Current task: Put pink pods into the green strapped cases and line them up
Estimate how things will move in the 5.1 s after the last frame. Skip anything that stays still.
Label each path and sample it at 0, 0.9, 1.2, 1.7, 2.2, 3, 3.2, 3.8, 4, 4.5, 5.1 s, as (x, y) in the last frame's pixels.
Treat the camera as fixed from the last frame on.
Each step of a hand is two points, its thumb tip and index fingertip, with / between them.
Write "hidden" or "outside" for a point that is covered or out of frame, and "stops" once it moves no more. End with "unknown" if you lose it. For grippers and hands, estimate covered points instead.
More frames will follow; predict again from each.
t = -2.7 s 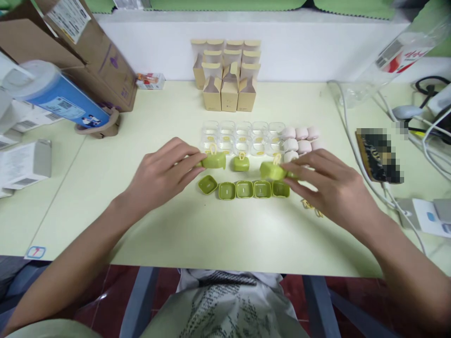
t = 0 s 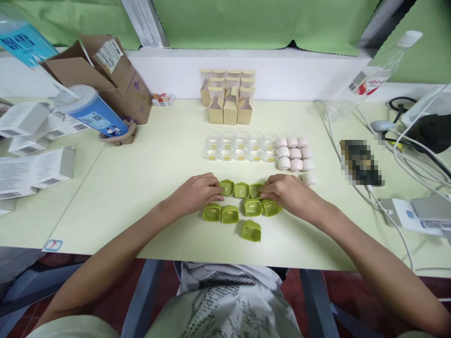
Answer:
green case: (226, 188) (227, 179) (227, 169) (228, 165) stops
green case: (242, 191) (242, 183) (241, 171) (242, 166) stops
green case: hidden (256, 180) (255, 172) (257, 169) stops
green case: (212, 213) (212, 213) (212, 213) (212, 213) (212, 213) (212, 213) (212, 213) (212, 213) (212, 213) (212, 213) (221, 185)
left hand: (223, 195)/(221, 195) (226, 186)/(219, 187) (226, 176)/(222, 175) (220, 172)/(213, 158) (222, 171)/(214, 165) (227, 173)/(220, 161) (223, 172)/(218, 160) (225, 174)/(218, 160) (230, 173)/(222, 158) (209, 227)/(227, 198) (224, 195)/(234, 176)

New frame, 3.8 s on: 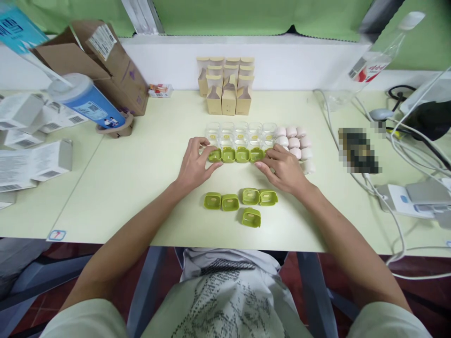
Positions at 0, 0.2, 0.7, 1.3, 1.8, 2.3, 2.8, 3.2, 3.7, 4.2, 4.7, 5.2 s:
green case: (213, 201) (213, 201) (213, 201) (222, 172) (237, 183) (233, 180) (214, 178) stops
green case: (250, 196) (250, 196) (250, 196) (250, 196) (250, 196) (250, 196) (250, 196) (244, 194) (238, 180) (238, 181) (233, 180) hidden
green case: (268, 198) (268, 198) (268, 198) (268, 198) (268, 198) (268, 198) (268, 198) (268, 198) (268, 198) (268, 198) (262, 196) (255, 189)
left hand: (225, 163)/(217, 150) (229, 163)/(222, 148) (210, 213)/(227, 185) (224, 181)/(234, 163) (242, 201)/(249, 170) (240, 192)/(241, 171) (214, 185)/(216, 172) (229, 215)/(236, 200) (235, 204)/(237, 173) (242, 191)/(246, 172) (234, 187)/(244, 168) (260, 198)/(264, 179)
right hand: (257, 163)/(257, 168) (256, 161)/(261, 172) (248, 176)/(247, 182) (243, 181)/(234, 181) (242, 184)/(239, 187) (248, 181)/(245, 181) (284, 190)/(274, 186) (249, 189)/(249, 195) (243, 182)/(242, 186) (283, 177)/(284, 177) (268, 195)/(267, 201) (264, 190)/(265, 189)

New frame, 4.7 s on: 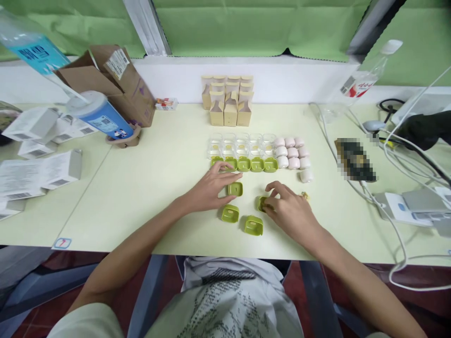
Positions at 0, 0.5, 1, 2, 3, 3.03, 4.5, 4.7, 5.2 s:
green case: (230, 214) (230, 214) (230, 214) hidden (228, 216) (229, 218) (261, 216) (258, 218) (201, 200)
green case: (253, 225) (253, 225) (253, 225) (272, 206) (261, 197) stops
green case: (264, 204) (257, 197) (251, 188) stops
left hand: (236, 195)/(246, 177) (261, 206)/(265, 188) (248, 200)/(262, 184) (279, 216)/(293, 181) (234, 223)/(241, 202) (236, 223)/(241, 199) (271, 230)/(272, 204) (266, 229)/(267, 204) (203, 207)/(205, 190)
right hand: (269, 203)/(268, 209) (265, 198)/(266, 197) (274, 220)/(270, 218) (276, 208)/(275, 210) (241, 221)/(237, 224) (238, 220)/(235, 223) (263, 214)/(260, 216) (263, 219)/(261, 219) (296, 197)/(291, 195)

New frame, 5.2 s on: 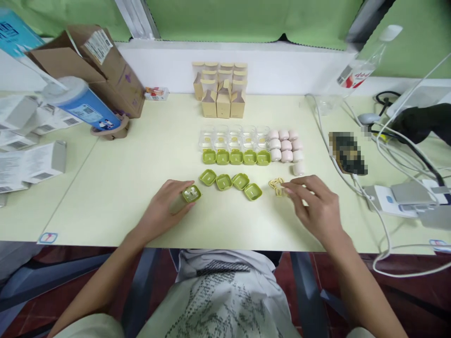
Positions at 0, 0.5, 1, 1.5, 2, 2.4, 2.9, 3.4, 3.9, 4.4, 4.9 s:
green case: (208, 177) (208, 177) (213, 182) (211, 181) (210, 180) (210, 180) (217, 174) (220, 169) stops
green case: (190, 193) (188, 174) (188, 175) (188, 176) (191, 179) (194, 181) (198, 177) (201, 172) (205, 168) stops
green case: (252, 192) (253, 192) (253, 192) (262, 182) (262, 182) (263, 182) hidden hidden hidden hidden hidden
green case: (223, 182) (225, 183) (231, 180) (231, 179) (227, 181) (227, 181) (232, 176) (234, 177) (235, 172) stops
green case: (240, 181) (240, 183) (246, 179) (246, 179) (246, 181) (244, 182) (247, 177) (248, 171) (249, 171) hidden hidden
left hand: (193, 200)/(195, 183) (192, 181)/(199, 169) (210, 185)/(207, 188) (227, 188)/(228, 185) (196, 186)/(198, 176) (200, 192)/(203, 187) (215, 183)/(214, 182) (218, 174)/(216, 175) (213, 176)/(209, 158) (203, 165)/(203, 160) (207, 162)/(212, 153)
right hand: (286, 190)/(281, 188) (235, 186)/(232, 187) (253, 191)/(255, 184) (260, 188)/(262, 186) (250, 187)/(245, 190) (264, 194)/(261, 188) (250, 184)/(254, 186) (242, 184)/(255, 178) (242, 177)/(254, 173) (233, 177)/(236, 175) (224, 162)/(223, 160)

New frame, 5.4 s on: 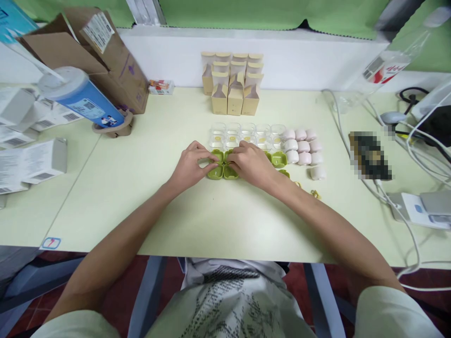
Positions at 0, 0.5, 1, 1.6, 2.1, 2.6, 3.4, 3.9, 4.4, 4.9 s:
left hand: (217, 164)/(218, 162) (219, 165)/(220, 161) (218, 164)/(219, 162) (208, 158)/(208, 153) (211, 161)/(208, 156) (215, 164)/(209, 155) (216, 165)/(219, 158) (217, 163)/(219, 157) (210, 158)/(213, 157) (207, 154)/(210, 154)
right hand: (232, 162)/(230, 165) (254, 165)/(249, 164) (251, 162)/(245, 166) (250, 164)/(246, 166) (250, 162)/(246, 166) (250, 160)/(246, 164) (267, 162)/(261, 166) (275, 163)/(270, 160) (285, 163)/(279, 168) (303, 177)/(311, 176)

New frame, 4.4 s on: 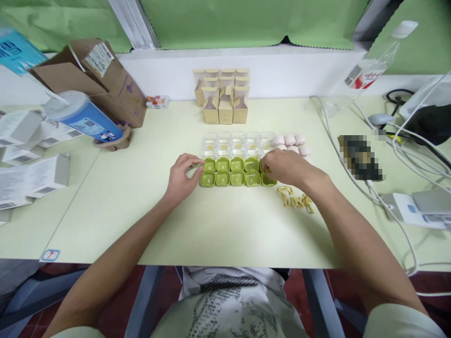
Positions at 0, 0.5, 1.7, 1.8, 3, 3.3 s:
bunch of yellow straps: (295, 199) (295, 199) (293, 200) (291, 196) (298, 208) (298, 208)
left hand: (203, 167)/(205, 166) (199, 163)/(203, 163) (191, 161)/(196, 160) (190, 161)/(195, 160) (194, 136)/(195, 133) (198, 141)/(198, 133)
right hand: (275, 169)/(271, 174) (291, 182)/(301, 180) (291, 197)/(290, 193) (291, 197)/(288, 193) (279, 144)/(273, 139) (265, 146)/(264, 146)

